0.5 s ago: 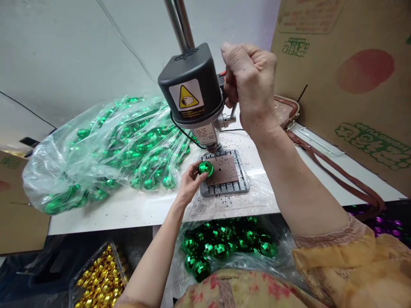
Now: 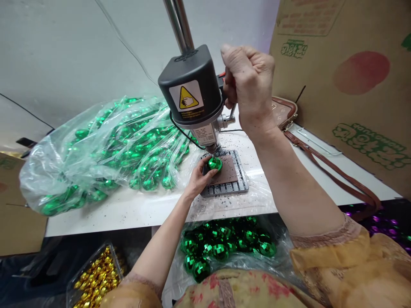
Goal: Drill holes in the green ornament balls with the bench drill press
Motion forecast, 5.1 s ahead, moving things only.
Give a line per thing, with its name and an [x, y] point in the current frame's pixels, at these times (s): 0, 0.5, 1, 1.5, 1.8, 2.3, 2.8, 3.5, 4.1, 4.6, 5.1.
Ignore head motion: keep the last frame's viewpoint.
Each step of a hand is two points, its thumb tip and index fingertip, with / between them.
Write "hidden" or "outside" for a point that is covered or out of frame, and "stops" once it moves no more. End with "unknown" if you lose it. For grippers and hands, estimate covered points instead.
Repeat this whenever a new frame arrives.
drill press feed lever: [233, 104] [232, 105] [232, 125] [228, 129] [228, 130] [227, 119] [228, 129] [226, 130] [230, 119] stops
green faceted ornament ball: [215, 164] [217, 165] [218, 166] [218, 166] [218, 167] [218, 166] [218, 166] [218, 167] [208, 228] hidden hidden
left hand: [217, 169]/[212, 156] [224, 169]/[216, 157] [224, 170]/[216, 157] [224, 170]/[217, 158] [224, 170]/[217, 158] [224, 170]/[216, 158] [224, 171]/[217, 158] [224, 170]/[216, 158] [213, 243]/[219, 230] [193, 206]/[201, 198] [184, 151]/[188, 149]
right hand: [216, 42]/[231, 75] [217, 16]/[230, 73] [228, 103]/[243, 135] [235, 125]/[251, 147] [236, 135]/[252, 152] [228, 91]/[241, 127] [234, 131]/[250, 153] [237, 123]/[248, 148] [223, 78]/[243, 113] [224, 77]/[240, 116] [226, 75]/[241, 115]

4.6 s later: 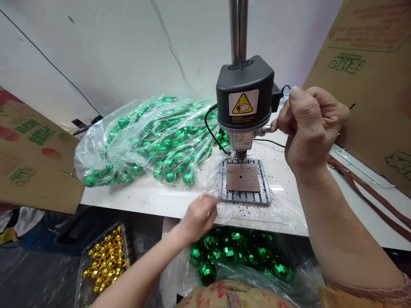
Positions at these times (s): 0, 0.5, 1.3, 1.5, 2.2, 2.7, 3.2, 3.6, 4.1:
drill press feed lever: [277, 125] [281, 126] [284, 125] [281, 127] [283, 125] [284, 126] [285, 125] [284, 126] [275, 138]
green faceted ornament ball: hidden hidden hidden [206, 152] [226, 166] [235, 167] [239, 172] stops
left hand: [212, 205]/[222, 200] [207, 151]/[210, 150] [208, 153]/[211, 151] [208, 157]/[213, 155] [226, 164]/[220, 158] [239, 172]/[233, 159] [245, 178]/[239, 163] [249, 176]/[240, 164] [249, 176]/[240, 165]
right hand: [290, 87]/[292, 125] [295, 85]/[294, 124] [292, 90]/[292, 127] [292, 94]/[289, 129] [292, 91]/[293, 128] [294, 90]/[293, 126] [298, 89]/[294, 127] [299, 88]/[297, 126] [292, 123]/[290, 151]

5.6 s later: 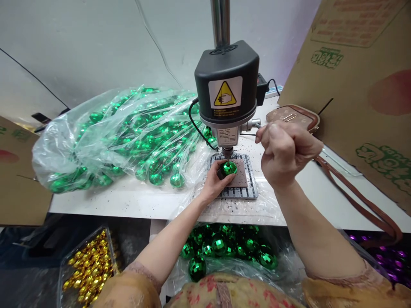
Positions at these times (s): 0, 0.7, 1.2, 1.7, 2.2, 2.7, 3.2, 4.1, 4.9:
drill press feed lever: [257, 135] [258, 134] [265, 122] [263, 123] [263, 121] [264, 124] [268, 123] [267, 123] [262, 132]
green faceted ornament ball: [229, 169] [229, 169] [247, 219] hidden hidden hidden hidden hidden hidden
green faceted ornament ball: hidden hidden hidden hidden [207, 140] [208, 167] [217, 163] [226, 165] [229, 169]
left hand: [236, 173]/[227, 162] [236, 173]/[227, 162] [252, 234]/[257, 223] [212, 184]/[219, 183] [215, 145]/[210, 137] [203, 161]/[208, 161] [218, 162]/[212, 158] [225, 167]/[221, 156] [232, 173]/[226, 161]
right hand: [271, 125]/[276, 155] [265, 140]/[273, 162] [282, 77]/[277, 118] [286, 81]/[280, 125] [277, 86]/[280, 126] [281, 86]/[279, 128] [280, 89]/[276, 129] [285, 88]/[276, 128] [278, 113]/[275, 145]

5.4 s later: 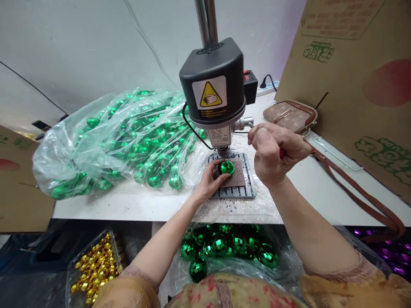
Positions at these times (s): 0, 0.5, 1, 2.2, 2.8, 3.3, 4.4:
drill press feed lever: [250, 133] [250, 133] [256, 123] [254, 121] [255, 121] [258, 120] [258, 123]
green faceted ornament ball: [226, 169] [226, 169] [233, 193] hidden hidden hidden hidden
green faceted ornament ball: hidden hidden hidden [192, 142] [194, 148] [215, 166] [225, 168]
left hand: [230, 173]/[224, 161] [229, 173]/[224, 161] [238, 205]/[236, 192] [194, 150]/[196, 141] [196, 145]/[195, 139] [217, 165]/[209, 162] [230, 172]/[224, 161]
right hand: [259, 132]/[269, 155] [255, 144]/[267, 166] [265, 72]/[273, 115] [264, 77]/[269, 122] [264, 80]/[267, 123] [265, 81]/[269, 122] [265, 91]/[271, 129]

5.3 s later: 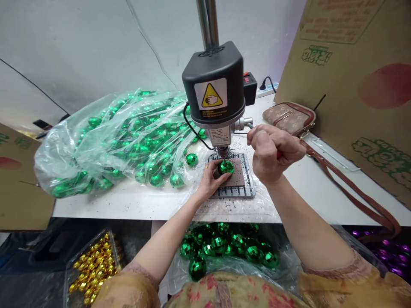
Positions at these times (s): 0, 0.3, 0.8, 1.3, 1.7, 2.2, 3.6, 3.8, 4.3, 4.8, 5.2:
drill press feed lever: [250, 133] [250, 134] [257, 122] [253, 123] [255, 121] [259, 121] [248, 134] [248, 135] [248, 134] [253, 120] [254, 118]
green faceted ornament ball: [225, 169] [226, 168] [248, 220] hidden hidden hidden hidden hidden hidden hidden hidden
green faceted ornament ball: [192, 159] [192, 159] [192, 159] [190, 160] [199, 160] [221, 169] [226, 168] [226, 168] [226, 169] [226, 185] [271, 244]
left hand: [230, 173]/[224, 162] [230, 174]/[224, 162] [257, 233]/[251, 210] [202, 168]/[206, 163] [205, 164]/[203, 150] [224, 172]/[221, 159] [231, 173]/[225, 160] [232, 173]/[226, 160] [231, 173]/[225, 160] [235, 190]/[224, 176] [267, 261]/[274, 251]
right hand: [259, 134]/[267, 156] [255, 141]/[266, 162] [265, 77]/[272, 118] [262, 85]/[269, 123] [265, 83]/[266, 123] [263, 85]/[267, 123] [262, 125]/[269, 149] [258, 132]/[270, 155] [256, 141]/[267, 161] [250, 56]/[271, 100] [255, 61]/[272, 102]

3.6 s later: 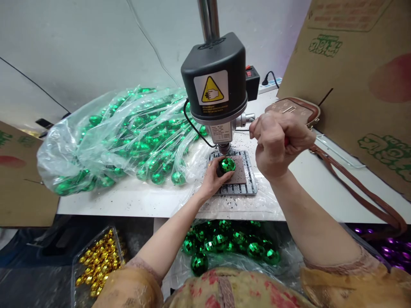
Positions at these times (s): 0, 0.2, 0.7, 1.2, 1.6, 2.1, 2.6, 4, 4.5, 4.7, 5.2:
drill press feed lever: [250, 130] [250, 131] [251, 130] [256, 115] [257, 113] [254, 107] [254, 107] [260, 112] [255, 124] [252, 130] [250, 130]
green faceted ornament ball: [227, 165] [227, 165] [227, 167] [227, 184] [273, 242] hidden hidden hidden hidden hidden hidden
green faceted ornament ball: hidden hidden hidden hidden hidden [203, 131] [201, 133] [227, 165] stops
left hand: [233, 170]/[226, 157] [233, 171]/[227, 157] [233, 171]/[226, 157] [237, 187]/[225, 174] [269, 257]/[275, 249] [201, 145]/[204, 141] [203, 140]/[204, 133] [232, 168]/[225, 156] stops
right hand: [266, 120]/[272, 146] [261, 128]/[273, 151] [258, 138]/[270, 158] [254, 45]/[275, 94] [258, 50]/[276, 95] [264, 45]/[268, 100] [261, 48]/[269, 102] [279, 54]/[275, 99] [267, 97]/[270, 133] [266, 111]/[270, 141] [262, 124]/[272, 149]

